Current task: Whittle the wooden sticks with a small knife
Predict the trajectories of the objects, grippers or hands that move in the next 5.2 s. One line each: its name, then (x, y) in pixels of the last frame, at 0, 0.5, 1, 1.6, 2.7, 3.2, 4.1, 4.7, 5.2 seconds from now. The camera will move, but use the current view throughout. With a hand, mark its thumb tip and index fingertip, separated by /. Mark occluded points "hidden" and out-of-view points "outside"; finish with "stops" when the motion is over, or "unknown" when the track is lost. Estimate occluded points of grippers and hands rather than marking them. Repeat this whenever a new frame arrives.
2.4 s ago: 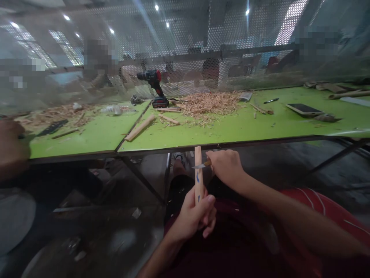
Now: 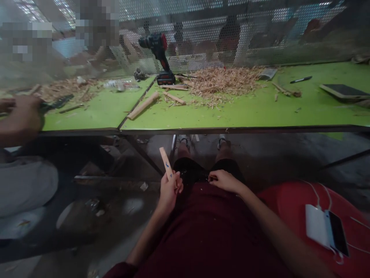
flat wooden stick with blue marks: (168, 168) (176, 169) (201, 171) (215, 180) (213, 178) (220, 171) (211, 157) (207, 160) (204, 159)
small carving knife: (212, 178) (247, 167) (248, 166) (221, 170) (263, 136) (272, 165) (230, 143) (215, 158) (210, 159)
left hand: (184, 170)/(174, 175) (190, 172)/(181, 177) (216, 184)/(205, 187) (202, 164)/(197, 175) (199, 166)/(191, 180) (204, 165)/(199, 179) (210, 173)/(203, 187) (216, 164)/(214, 167) (217, 161)/(212, 164)
right hand: (212, 183)/(211, 184) (244, 164)/(248, 167) (233, 165)/(230, 168) (209, 175)/(211, 179) (253, 135)/(251, 145) (260, 162)/(257, 169) (226, 145)/(228, 155) (215, 160)/(210, 164) (217, 165)/(207, 158)

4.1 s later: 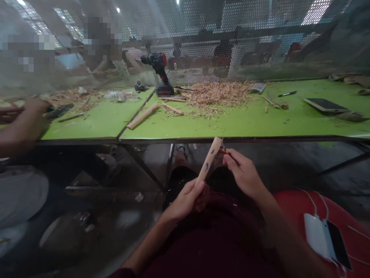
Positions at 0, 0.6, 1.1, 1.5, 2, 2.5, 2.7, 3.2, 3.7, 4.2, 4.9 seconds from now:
flat wooden stick with blue marks: (207, 165) (203, 168) (200, 168) (201, 168) stops
small carving knife: (224, 151) (211, 165) (206, 167) (208, 166) (206, 167) (205, 167) (206, 168) (206, 168) stops
left hand: (207, 181)/(200, 196) (212, 172)/(210, 175) (213, 169)/(209, 172) (211, 169)/(206, 167) (209, 168)/(205, 176) (208, 169)/(205, 176) (209, 169)/(205, 176) (210, 169)/(206, 177) (212, 169)/(206, 177) stops
right hand: (221, 153)/(223, 163) (212, 168)/(207, 172) (214, 172)/(204, 166) (216, 169)/(207, 162) (215, 169)/(209, 163) (215, 170)/(208, 164) (216, 169)/(209, 164) (216, 170)/(209, 164) (216, 171)/(209, 165) stops

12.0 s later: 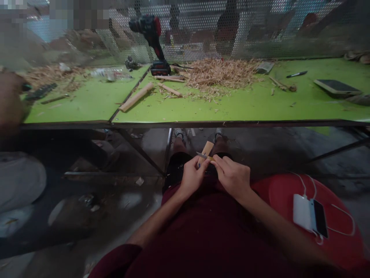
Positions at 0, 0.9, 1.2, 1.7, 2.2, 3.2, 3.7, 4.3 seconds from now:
left hand: (211, 157)/(206, 167) (212, 154)/(206, 164) (211, 153)/(205, 163) (209, 154)/(203, 164) (209, 152)/(203, 162) (209, 153)/(201, 163) (210, 155)/(203, 154) (211, 153)/(205, 157)

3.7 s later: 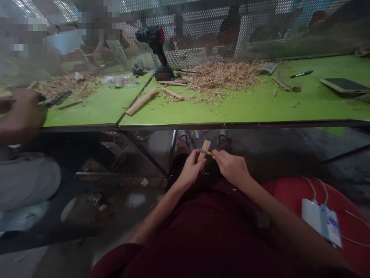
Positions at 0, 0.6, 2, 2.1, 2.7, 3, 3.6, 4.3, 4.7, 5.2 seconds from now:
flat wooden stick with blue marks: (201, 157) (199, 158) (201, 159) (200, 159) (202, 161) (203, 159) (199, 161) (200, 160) (197, 167) (197, 170)
small carving knife: (209, 153) (207, 153) (210, 156) (211, 155) (212, 156) (212, 155) (208, 156) (208, 156) (223, 154) (226, 165)
left hand: (211, 156)/(204, 155) (211, 154)/(206, 159) (212, 156)/(207, 161) (212, 156)/(206, 163) (214, 157)/(209, 163) (212, 157)/(209, 163) (208, 158)/(207, 162) (209, 156)/(206, 161) (205, 154)/(201, 160) (201, 159)/(205, 161)
right hand: (214, 155)/(211, 152) (214, 157)/(212, 152) (216, 159)/(214, 154) (215, 159)/(213, 154) (217, 159)/(214, 154) (218, 159)/(216, 153) (215, 160)/(212, 154) (212, 159)/(210, 155) (221, 151)/(219, 157) (222, 162)/(221, 169)

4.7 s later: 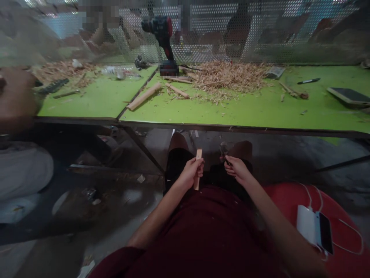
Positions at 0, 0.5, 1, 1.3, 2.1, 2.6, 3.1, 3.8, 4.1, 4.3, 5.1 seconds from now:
flat wooden stick with blue marks: (198, 169) (199, 172) (203, 175) (199, 173) (190, 162) (191, 150) (181, 165) (180, 168) (181, 168) (182, 168) (185, 168)
small carving knife: (225, 157) (228, 169) (213, 161) (208, 158) (274, 81) (240, 166) (238, 198) (242, 201) (251, 196) (254, 192) (270, 133)
left hand: (207, 156)/(203, 162) (203, 161)/(207, 163) (212, 164)/(210, 168) (215, 163)/(203, 165) (212, 158)/(198, 161) (189, 144)/(190, 145) (180, 163)/(178, 162) (179, 165)/(177, 166) (180, 166)/(178, 166) stops
right hand: (223, 154)/(221, 159) (225, 165)/(222, 172) (219, 164)/(211, 161) (215, 160)/(209, 157) (266, 85)/(259, 88) (227, 162)/(226, 165) (235, 201)/(230, 198) (235, 199)/(234, 201) (242, 195)/(244, 197) (245, 192)/(247, 192) (253, 139)/(257, 142)

